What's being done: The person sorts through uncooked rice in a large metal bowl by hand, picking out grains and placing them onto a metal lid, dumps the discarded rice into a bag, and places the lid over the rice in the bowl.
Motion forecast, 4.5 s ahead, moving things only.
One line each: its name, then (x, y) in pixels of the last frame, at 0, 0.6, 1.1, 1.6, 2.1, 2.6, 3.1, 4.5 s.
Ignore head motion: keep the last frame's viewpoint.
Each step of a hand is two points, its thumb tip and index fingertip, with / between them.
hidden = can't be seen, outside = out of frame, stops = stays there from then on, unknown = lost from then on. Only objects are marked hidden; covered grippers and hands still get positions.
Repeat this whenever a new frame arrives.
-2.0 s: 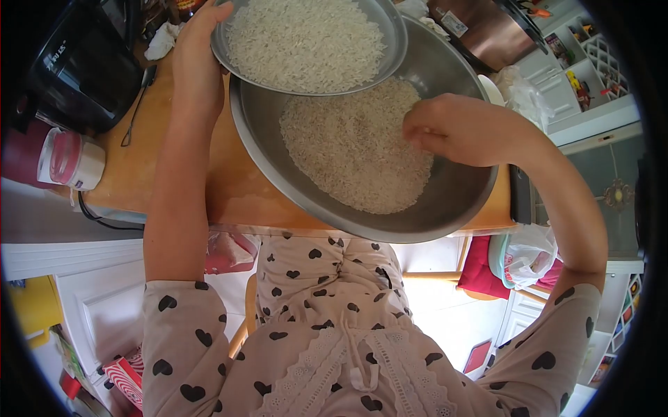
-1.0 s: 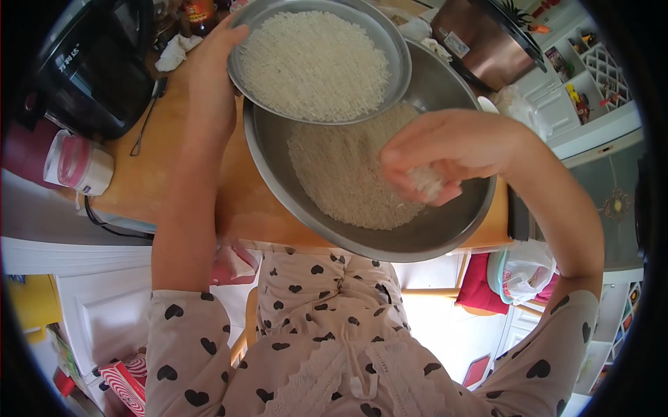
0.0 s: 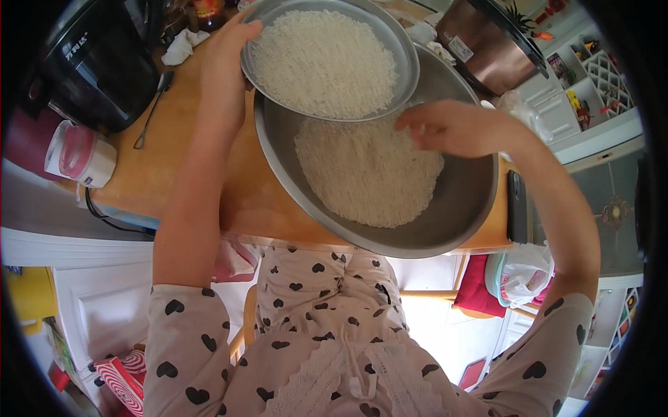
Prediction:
left hand: (246, 22)/(260, 10) (243, 25)/(251, 14) (242, 24)/(245, 16) (248, 22)/(254, 14) (248, 23)/(260, 9) (252, 20)/(263, 8) (249, 23)/(262, 9) (247, 22)/(256, 11)
right hand: (419, 139)/(406, 129) (376, 206)/(350, 205) (403, 193)/(408, 181) (345, 188)/(349, 212) (409, 71)/(414, 100) outside (406, 161)/(382, 139) (356, 191)/(355, 213)

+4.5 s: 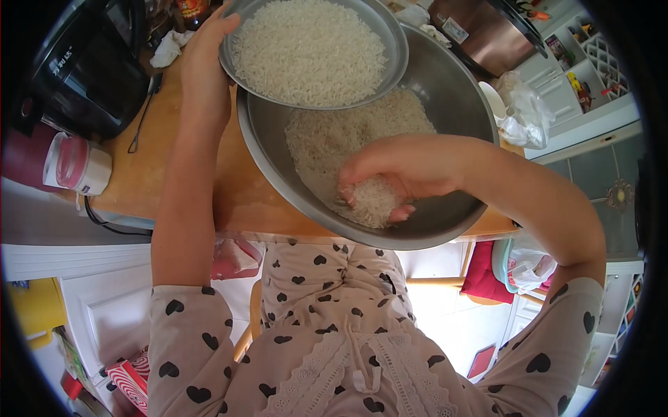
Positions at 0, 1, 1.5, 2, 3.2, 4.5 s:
left hand: (224, 17)/(235, 5) (229, 16)/(240, 1) (228, 15)/outside (234, 18)/outside (240, 17)/outside (241, 15)/outside
right hand: (348, 180)/(348, 203) outside outside (432, 126)/(420, 121) (399, 197)/(367, 181) (400, 124)/(427, 156)

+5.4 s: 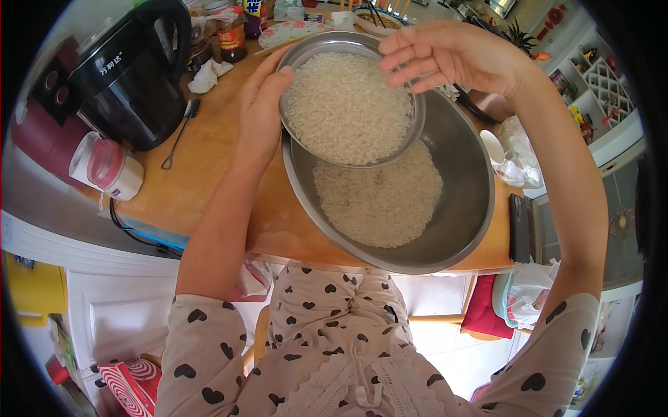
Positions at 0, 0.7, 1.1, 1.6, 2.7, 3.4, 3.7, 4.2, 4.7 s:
right hand: (403, 25)/(385, 53) (372, 222)/(344, 187) (423, 223)/(398, 212) (413, 190)/(402, 182) (353, 224)/(358, 241) (367, 90)/(363, 112) (383, 25)/(364, 43) (431, 176)/(424, 161) (425, 176)/(410, 160)

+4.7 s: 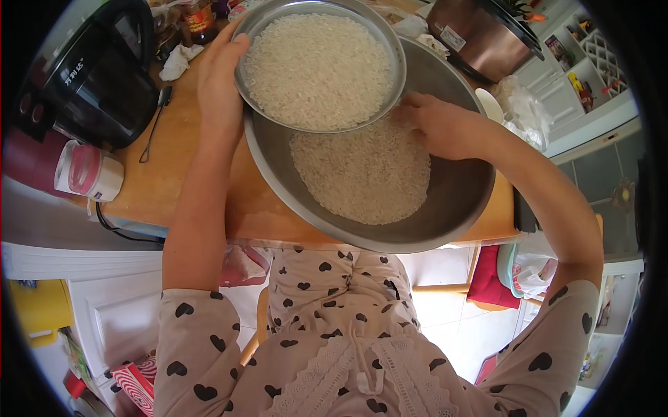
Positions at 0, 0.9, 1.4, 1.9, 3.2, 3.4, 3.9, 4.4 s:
right hand: (416, 140)/(398, 123) (412, 156)/(420, 147) (332, 200)/(339, 218) (381, 91)/(404, 132) (397, 220)/(367, 208) (423, 159)/(414, 151) (353, 218)/(357, 209) (391, 167)/(400, 188)

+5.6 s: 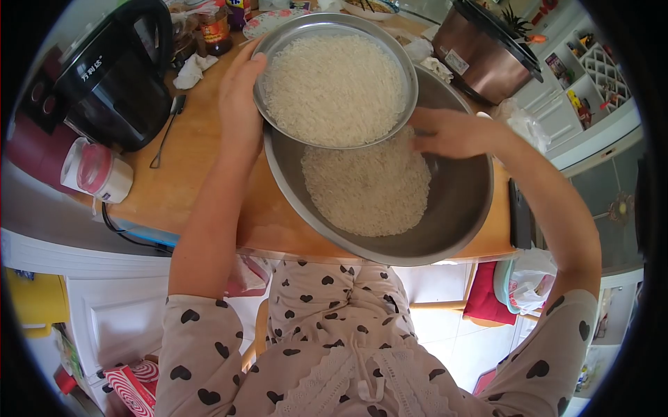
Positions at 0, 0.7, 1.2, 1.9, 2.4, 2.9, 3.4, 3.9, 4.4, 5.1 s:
left hand: (261, 54)/(273, 36) (262, 55)/(274, 36) (260, 55)/(270, 37) (260, 54)/(268, 38) (262, 54)/(275, 37) (262, 54)/(274, 35) (265, 53)/(277, 36) (258, 54)/(271, 37) (260, 54)/(270, 37) (252, 54)/(258, 40)
right hand: (412, 145)/(398, 122) (365, 231)/(343, 212) (380, 213)/(365, 200) (369, 229)/(373, 215) (378, 195)/(398, 223) (374, 63)/(387, 105) outside/(410, 30) (365, 205)/(335, 176) (407, 170)/(404, 162) (374, 219)/(386, 207)

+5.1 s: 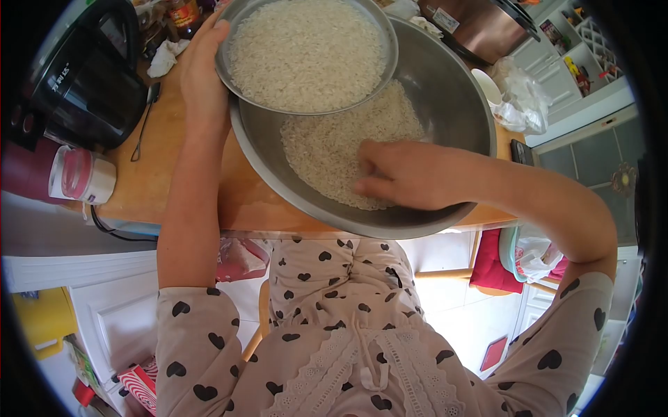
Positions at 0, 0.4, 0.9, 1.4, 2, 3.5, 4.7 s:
left hand: (212, 25)/(221, 12) (219, 21)/(234, 5) (221, 22)/(237, 6) (221, 20)/(237, 3) stops
right hand: (364, 186)/(378, 174) (323, 171)/(340, 201) (378, 36)/(407, 74) outside outside (386, 63)/(378, 47) (378, 11)/(367, 9)

